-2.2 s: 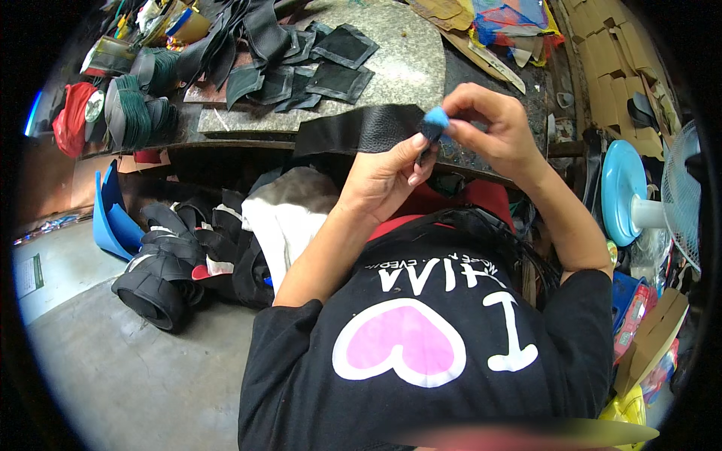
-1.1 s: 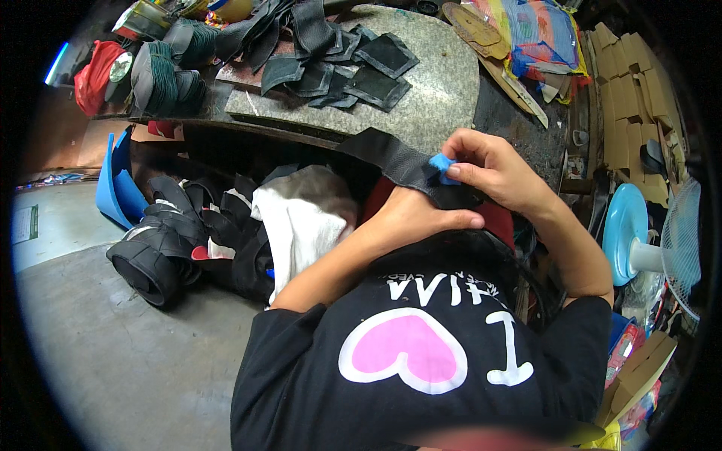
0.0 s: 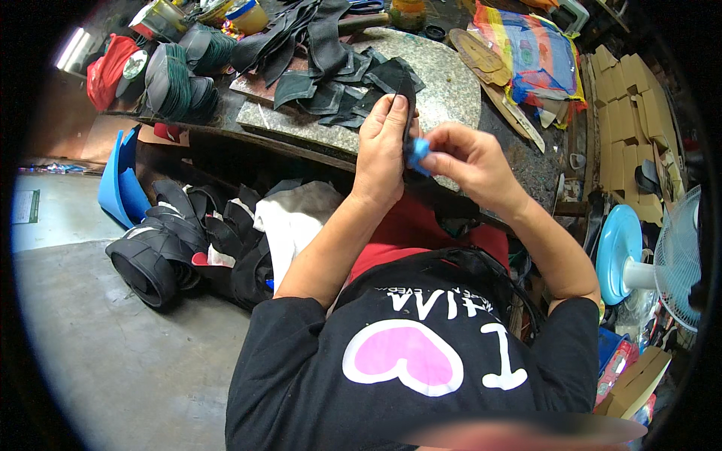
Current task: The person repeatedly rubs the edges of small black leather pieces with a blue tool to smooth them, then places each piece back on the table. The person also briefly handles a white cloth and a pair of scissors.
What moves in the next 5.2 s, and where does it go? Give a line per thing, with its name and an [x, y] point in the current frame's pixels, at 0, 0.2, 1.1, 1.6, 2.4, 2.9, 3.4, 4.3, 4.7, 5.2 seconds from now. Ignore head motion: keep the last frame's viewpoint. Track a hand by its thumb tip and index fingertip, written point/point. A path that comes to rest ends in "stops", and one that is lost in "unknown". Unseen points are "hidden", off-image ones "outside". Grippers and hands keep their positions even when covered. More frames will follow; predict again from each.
blue sponge applicator with black tip: [419, 154] [436, 122] [488, 126] [491, 122] [490, 120] [488, 120] [488, 118] [454, 182] [482, 152] [465, 149]
curved black leather strip: [406, 141] [418, 127] [398, 123] outside [350, 30] stops
curved black leather strip: hidden hidden hidden hidden [287, 49] [339, 61] [451, 109] [429, 176] [453, 145] [404, 138]
left hand: [398, 94]/[409, 108] [415, 104]/[428, 119] [397, 117]/[399, 92] outside [296, 21]/[280, 21] outside [438, 152]/[461, 127] [431, 155]/[429, 147] [479, 238]/[472, 229] [423, 145]/[424, 134]
right hand: [427, 156]/[421, 144] [448, 136]/[444, 126] [489, 128]/[491, 127] [495, 122]/[495, 118] [494, 121]/[493, 118] [493, 119]/[490, 116] [503, 121]/[487, 105] [464, 184]/[456, 176] [491, 156]/[479, 144] [474, 156]/[469, 145]

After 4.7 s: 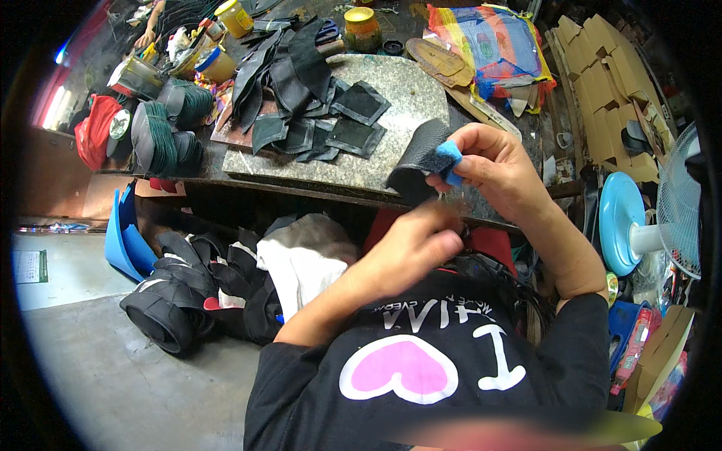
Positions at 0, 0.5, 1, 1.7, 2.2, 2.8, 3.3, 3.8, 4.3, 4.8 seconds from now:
blue sponge applicator with black tip: [447, 161] [435, 160] [422, 160] [421, 147] [419, 162] [429, 159] [430, 166] [422, 181] [431, 177] [415, 114]
curved black leather strip: [417, 161] [374, 163] [367, 158] [375, 159] [377, 157] [379, 162] [368, 195] [387, 176] [408, 164] [384, 170]
left hand: [462, 245]/[457, 237] [393, 165]/[393, 154] [388, 163]/[386, 150] [395, 167]/[404, 162] [398, 168]/[406, 168] [414, 177]/[410, 163] [417, 217]/[420, 168] [422, 197]/[419, 159] [388, 157]/[402, 129] [373, 111]/[386, 121]
right hand: [456, 163]/[444, 154] [444, 165]/[439, 155] [431, 164]/[425, 158] [433, 155]/[431, 145] [433, 171]/[427, 159] [440, 164]/[434, 149] [440, 167]/[434, 156] [435, 182]/[423, 171] [435, 178]/[431, 170] [425, 122]/[421, 116]

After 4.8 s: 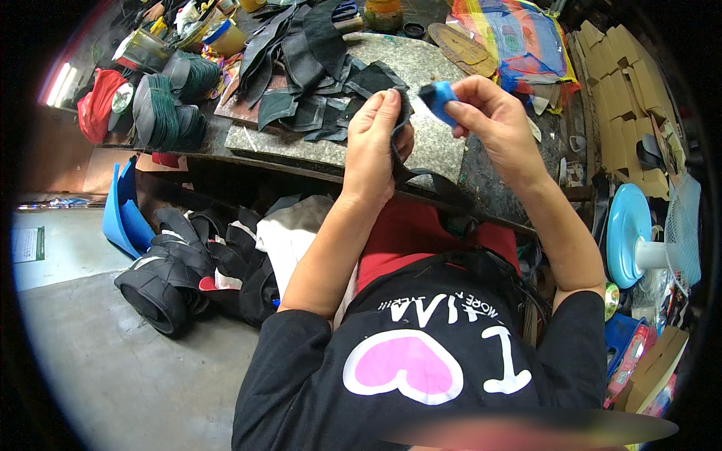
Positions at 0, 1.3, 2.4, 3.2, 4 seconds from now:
blue sponge applicator with black tip: [438, 99] [454, 96] [448, 125] [466, 108] [488, 108]
curved black leather strip: [399, 156] [418, 165] [417, 152] [398, 165] [337, 56]
left hand: [393, 92]/[406, 104] [420, 100]/[429, 127] [409, 97]/[417, 117] [384, 141]/[384, 111] [358, 17]/[338, 12]
right hand: [448, 108]/[444, 102] [464, 111]/[464, 102] [456, 146]/[452, 135] [473, 114]/[474, 109] [491, 111]/[491, 106]

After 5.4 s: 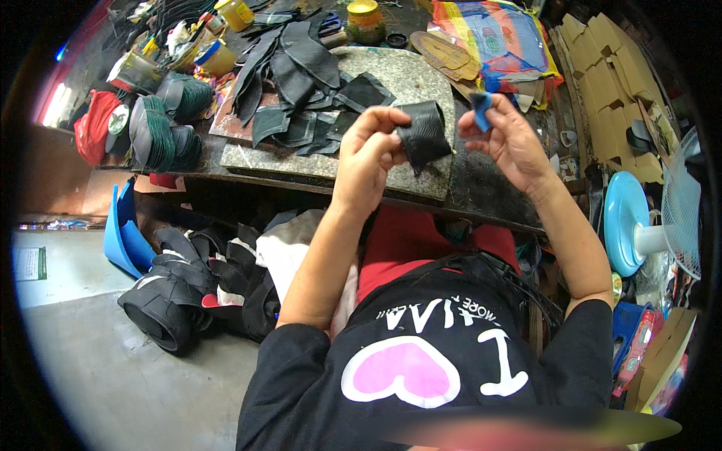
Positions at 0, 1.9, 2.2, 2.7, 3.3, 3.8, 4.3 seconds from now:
blue sponge applicator with black tip: [481, 109] [405, 173] [430, 100] [425, 132] [458, 49] [464, 98] [449, 130]
curved black leather strip: [423, 133] [389, 145] [394, 178] [393, 161] [434, 127] [412, 128] [410, 117]
left hand: [397, 134]/[404, 116] [380, 107]/[394, 122] [396, 120]/[406, 139] [377, 105]/[382, 101] [448, 181]/[449, 162] [420, 137]/[417, 120] [421, 132]/[411, 112]
right hand: [489, 106]/[477, 104] [418, 171]/[415, 161] [439, 115]/[444, 109] [439, 136]/[429, 125] [466, 52]/[455, 42] [473, 107]/[467, 97] [460, 145]/[456, 135]

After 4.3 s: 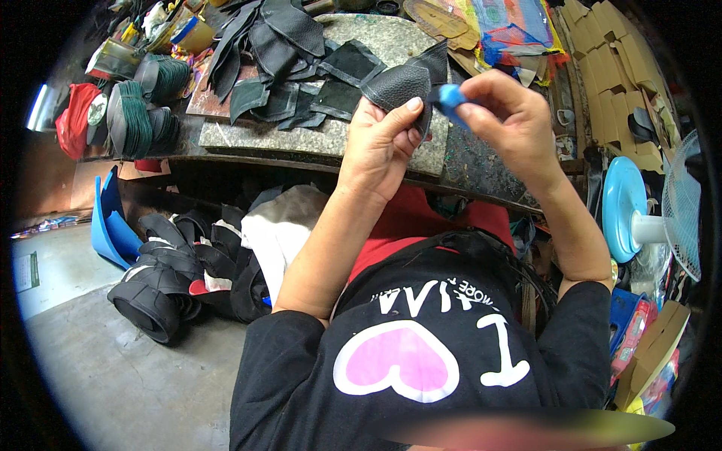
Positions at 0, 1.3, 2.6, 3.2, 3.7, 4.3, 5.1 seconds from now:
blue sponge applicator with black tip: [448, 100] [456, 78] [434, 120] [458, 92] [475, 88] [472, 88] [469, 87]
curved black leather strip: [403, 86] [415, 94] [402, 85] [410, 98] [319, 36] [301, 34] [287, 24]
left hand: [416, 102]/[404, 80] [422, 104]/[429, 106] [414, 96]/[412, 85] [426, 120]/[426, 114] [373, 48]/[384, 32] [300, 21]/[292, 14] outside
right hand: [460, 118]/[456, 107] [466, 91]/[469, 80] [451, 143]/[447, 132] [460, 103]/[466, 93] [478, 90]/[479, 87] stops

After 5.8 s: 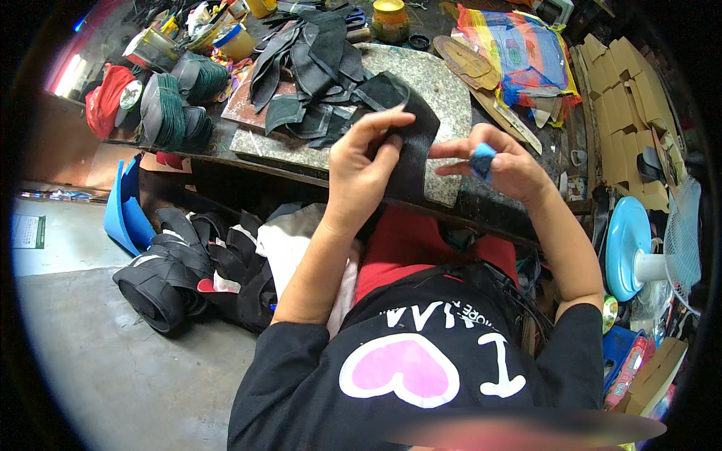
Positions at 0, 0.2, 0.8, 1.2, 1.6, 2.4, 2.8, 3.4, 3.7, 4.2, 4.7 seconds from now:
blue sponge applicator with black tip: [482, 159] [449, 140] [410, 160] [428, 113] [428, 121] [432, 113] [439, 106] [452, 111] [470, 84] [453, 146] [441, 160]
curved black leather strip: [413, 135] [414, 142] [399, 155] [403, 151] [406, 149] [414, 149] [417, 145] [419, 152] [438, 136] [431, 116] [427, 113]
left hand: [396, 137]/[407, 117] [394, 173]/[396, 139] [399, 117]/[399, 109] [400, 104]/[408, 109] [403, 103]/[411, 115] [420, 113]/[426, 121] [416, 115]/[421, 118] [395, 104]/[420, 102] [449, 165]/[454, 154] [436, 116]/[436, 114] [436, 123]/[433, 110]
right hand: [494, 159]/[474, 149] [463, 141]/[445, 132] [422, 163]/[413, 155] [434, 121]/[431, 113] [435, 132]/[427, 119] [440, 121]/[442, 115] [444, 108]/[446, 102] [463, 115]/[453, 106] [484, 86]/[476, 76] [458, 157]/[454, 147] [459, 164]/[457, 153]

